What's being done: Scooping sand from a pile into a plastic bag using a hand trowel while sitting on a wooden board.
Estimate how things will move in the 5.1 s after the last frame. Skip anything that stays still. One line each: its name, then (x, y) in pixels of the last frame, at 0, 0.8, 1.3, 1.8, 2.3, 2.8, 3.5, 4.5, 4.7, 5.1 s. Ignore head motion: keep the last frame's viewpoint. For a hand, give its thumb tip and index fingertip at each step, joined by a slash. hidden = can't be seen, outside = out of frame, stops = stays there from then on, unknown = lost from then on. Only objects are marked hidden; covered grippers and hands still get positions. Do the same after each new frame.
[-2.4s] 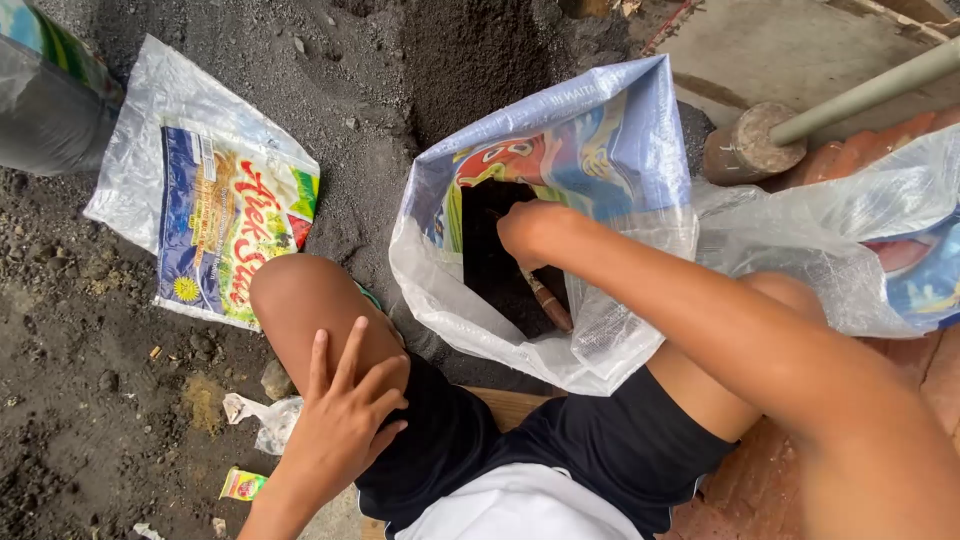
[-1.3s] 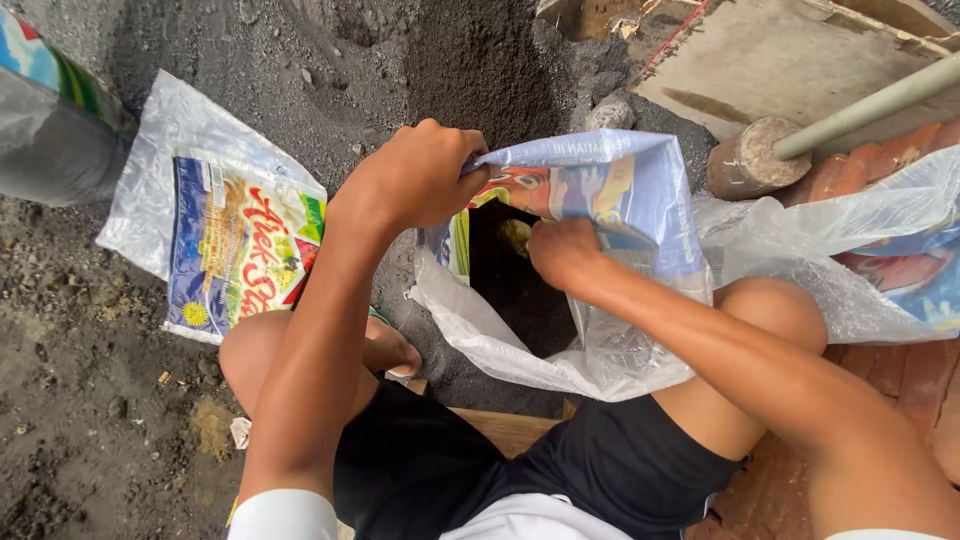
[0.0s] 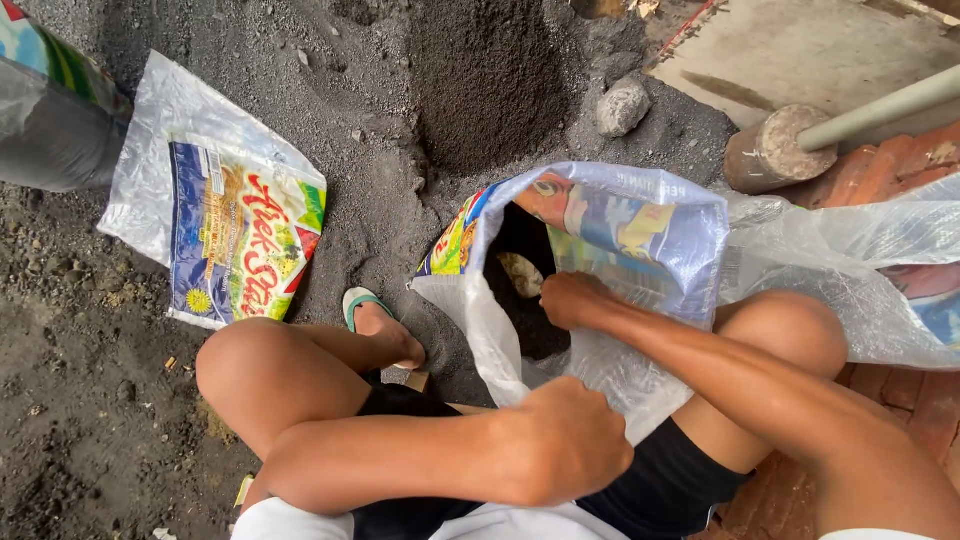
metal hand trowel with wooden handle: (525, 279) (508, 265) (533, 259) (614, 288) (731, 282) (583, 34) (725, 265) (531, 230) (530, 231) (535, 237)
open translucent plastic sack with blue print: (578, 285) (573, 303) (576, 289) (570, 273) (569, 276) (567, 272) (563, 283) (552, 303) stops
left hand: (588, 451)/(593, 462) (472, 270)/(419, 265) (433, 263)/(400, 266) (410, 245)/(411, 213) (445, 224)/(464, 181) (462, 182)/(468, 173) (460, 175)/(445, 190) (462, 222)/(472, 198) (467, 220)/(481, 192) (459, 220)/(470, 197)
right hand: (549, 306)/(564, 314) (511, 287)/(535, 298) (560, 285)/(563, 306) (697, 348)/(665, 351) outside/(828, 351) (605, 97)/(608, 106) (882, 392)/(834, 331) (542, 262)/(548, 255) (540, 264)/(545, 256) (548, 273)/(550, 263)

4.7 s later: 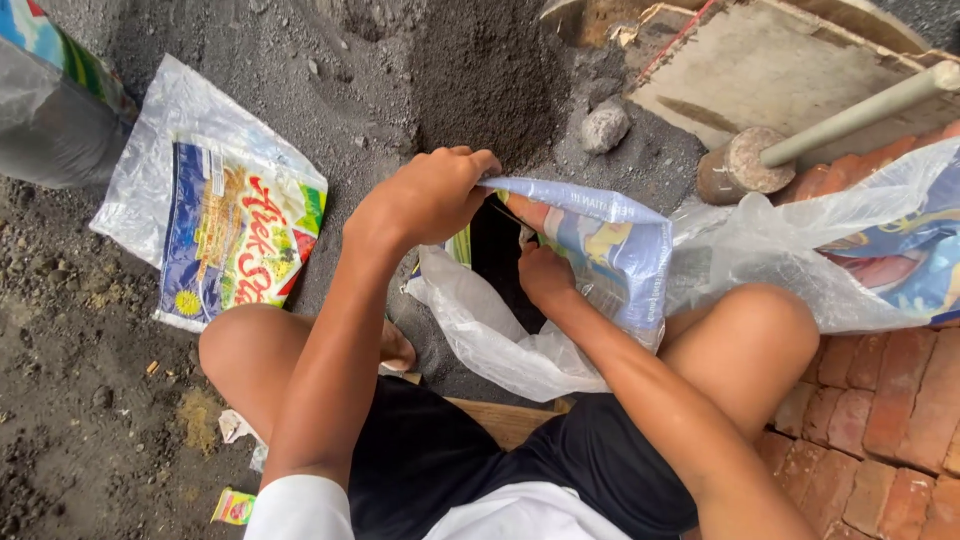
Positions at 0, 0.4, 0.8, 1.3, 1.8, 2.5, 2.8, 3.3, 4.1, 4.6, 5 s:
metal hand trowel with wooden handle: (525, 233) (531, 236) (531, 241) (528, 241) (530, 243) (529, 244) (525, 259) (512, 264) (505, 261) (516, 250) (560, 270)
open translucent plastic sack with blue print: (547, 288) (555, 288) (550, 292) (546, 293) (546, 292) (549, 288) (549, 288) (558, 282) (552, 277) (563, 275) (564, 270)
left hand: (481, 193)/(492, 172) (475, 190)/(483, 174) (477, 195)/(483, 179) (474, 208)/(471, 182) (478, 210)/(476, 181) (474, 200)/(463, 204) (470, 192)/(459, 211) (488, 200)/(486, 197) (483, 218)/(462, 217) (446, 208)/(443, 218) (601, 440)/(589, 365)
right hand: (534, 264)/(539, 256) (542, 269)/(544, 261) (547, 275)/(546, 263) (543, 278)/(543, 264) (542, 275)/(543, 262) (534, 283)/(538, 269) (517, 288)/(533, 276) (503, 294)/(516, 280) (503, 294)/(519, 277) (527, 293)/(526, 274) (616, 329)/(598, 290)

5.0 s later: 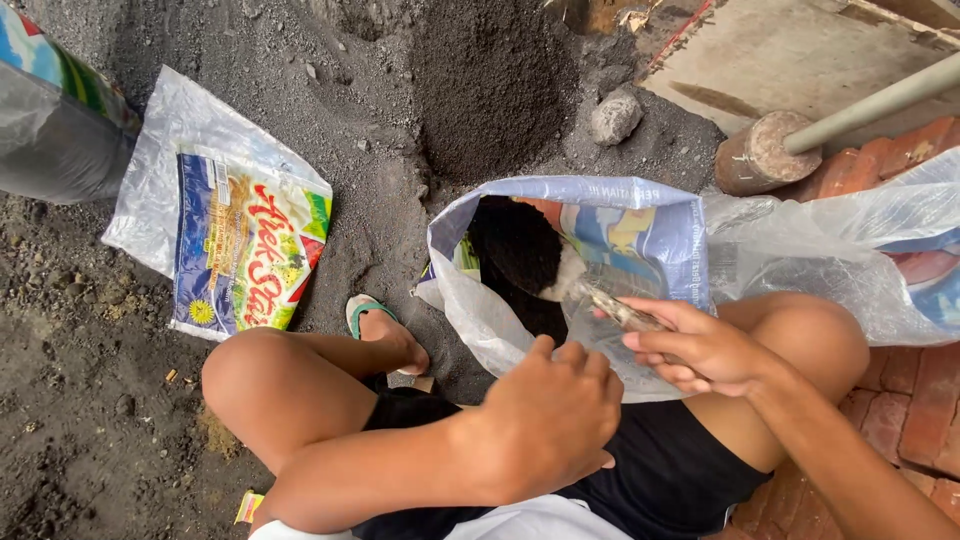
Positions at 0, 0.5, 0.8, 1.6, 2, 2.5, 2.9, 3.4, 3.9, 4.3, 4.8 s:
metal hand trowel with wooden handle: (567, 279) (641, 284) (636, 281) (632, 156) outside (696, 218) (522, 211) (539, 249) (531, 273) (519, 272) (511, 255)
open translucent plastic sack with blue print: (570, 282) (553, 251) (563, 267) (563, 267) (553, 269) (545, 268) (556, 265) (563, 264) (570, 295) (578, 290) (568, 284)
left hand: (612, 466)/(598, 385) (549, 383)/(550, 388) (509, 253)/(492, 175) (448, 46)/(471, 15) (502, 205)/(493, 139) (445, 180)/(407, 213) (469, 170)/(453, 197) (443, 242)/(425, 249) (471, 247)/(461, 259) (475, 253)/(445, 256) (455, 256)/(417, 277)
right hand: (627, 343)/(608, 299) (746, 369)/(698, 315) (747, 376)/(702, 309) (743, 270)/(665, 219) (639, 78)/outside (820, 339)/(779, 265) (545, 240)/(539, 228) (571, 294)/(561, 268) (519, 305)/(539, 292) (507, 307)/(515, 302) (509, 297)/(509, 281)

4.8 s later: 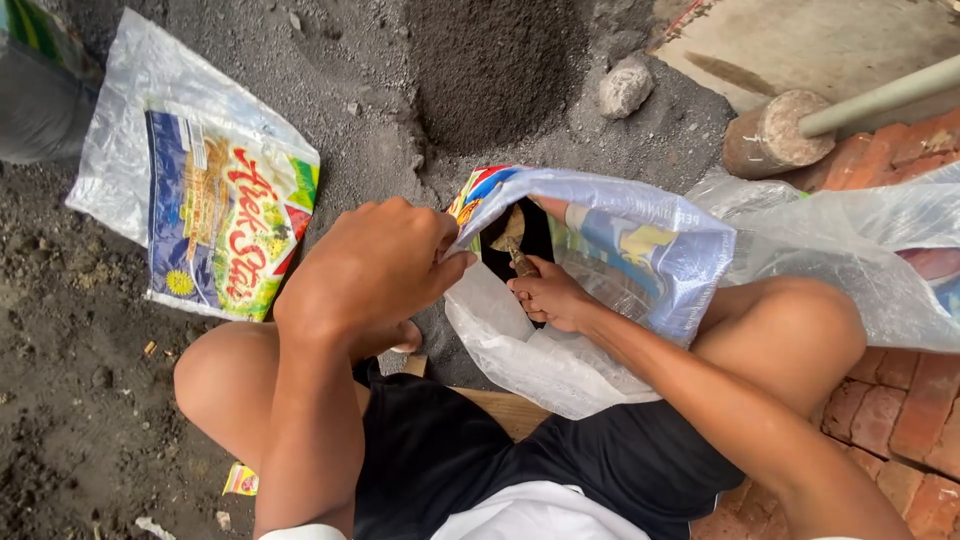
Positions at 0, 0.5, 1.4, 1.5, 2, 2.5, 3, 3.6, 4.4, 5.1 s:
metal hand trowel with wooden handle: (511, 240) (507, 233) (670, 306) (701, 310) outside (813, 180) (566, 228) (539, 213) (542, 240) (544, 260)
open translucent plastic sack with blue print: (582, 288) (576, 288) (576, 293) (576, 293) (576, 293) (566, 281) (569, 267) (603, 262) (606, 263) (589, 290)
left hand: (460, 253)/(418, 274) (445, 254)/(418, 264) (523, 148)/(526, 149) (538, 129)/(551, 143) (519, 95)/(488, 26) (487, 176)/(474, 161) (479, 252)/(421, 247) (481, 247)/(438, 262) (483, 253)/(438, 260) (480, 282)/(436, 290)
right hand: (507, 284)/(508, 267) (510, 280)/(511, 257) (805, 436)/(723, 367) (870, 473)/(764, 386) (682, 58)/(698, 58) (942, 371)/(904, 291) (602, 258)/(597, 262) (565, 259)/(556, 278) (546, 259)/(539, 277) (535, 305)/(551, 297)

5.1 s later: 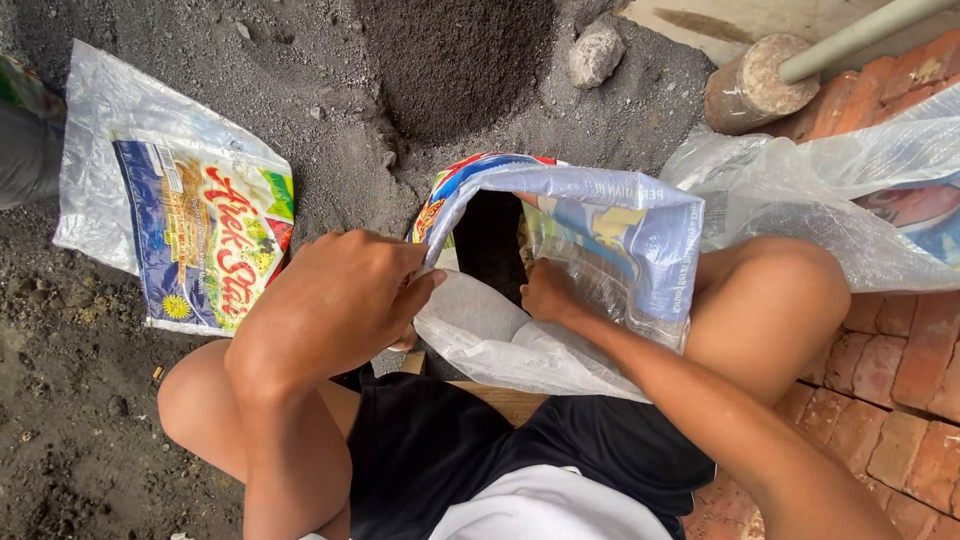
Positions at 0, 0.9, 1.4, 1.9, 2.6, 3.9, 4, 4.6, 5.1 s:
metal hand trowel with wooden handle: (525, 243) (506, 231) (498, 237) (504, 237) (628, 267) (739, 91) (687, 222) (520, 190) (507, 190)
open translucent plastic sack with blue print: (558, 273) (563, 270) (553, 272) (561, 281) (545, 304) (538, 223) (539, 222) (534, 241) (534, 241)
left hand: (436, 281)/(394, 295) (454, 263)/(410, 282) (435, 267)/(393, 287) (432, 260)/(408, 279) (437, 155)/(445, 140) (405, 147)/(373, 179) (420, 148)/(384, 180) (443, 310)/(377, 338) (445, 295)/(409, 298)
right hand: (520, 290)/(537, 279) (499, 264)/(519, 244) (495, 269)/(507, 249) (524, 286)/(517, 279) (729, 372)/(677, 320) (831, 299)/(818, 187) (816, 363)/(781, 274) (543, 227)/(537, 209) (521, 214)/(527, 212)

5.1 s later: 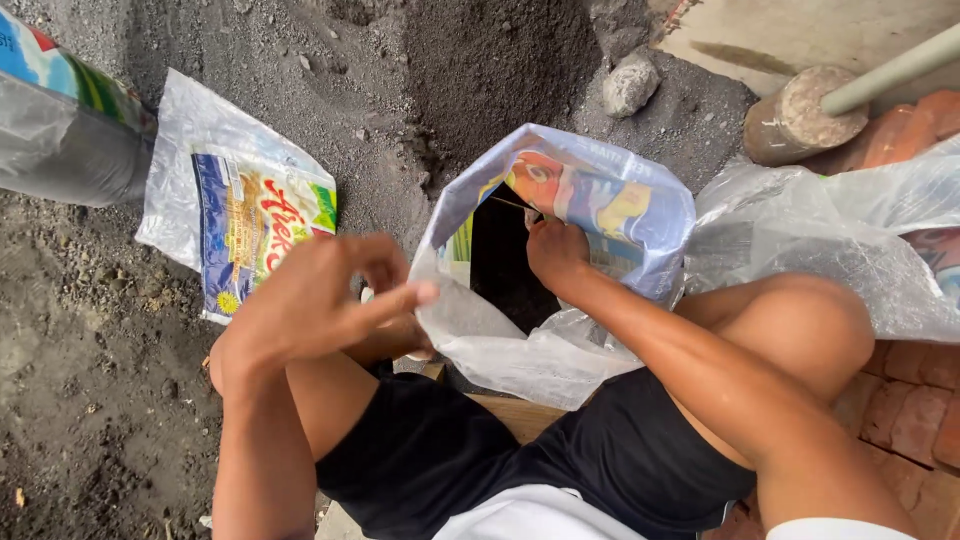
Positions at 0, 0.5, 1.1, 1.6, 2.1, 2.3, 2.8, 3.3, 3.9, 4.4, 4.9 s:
metal hand trowel with wooden handle: (530, 214) (545, 249) (540, 274) (530, 272) (514, 263) (521, 259) (583, 292) (694, 293) (507, 62) outside (745, 226)
open translucent plastic sack with blue print: (549, 267) (556, 277) (549, 297) (543, 301) (538, 295) (545, 293) (543, 281) (544, 287) stops
left hand: (431, 297)/(403, 300) (447, 238)/(427, 253) (441, 246)/(413, 266) (425, 254)/(399, 275) (431, 245)/(404, 263) (431, 233)/(407, 253) (449, 215)/(418, 240) (406, 149)/(437, 152) (403, 0)/outside (449, 79)/(465, 65) (443, 249)/(401, 204)
right hand: (541, 238)/(548, 237) (551, 295)/(557, 305) (532, 304)/(533, 306) (518, 301)/(536, 284) (514, 298)/(514, 284) (530, 300)/(524, 283) (650, 379)/(613, 340) (851, 462)/(762, 367) (530, 113)/(522, 102) (597, 84)/(607, 30) (874, 398)/(837, 311)

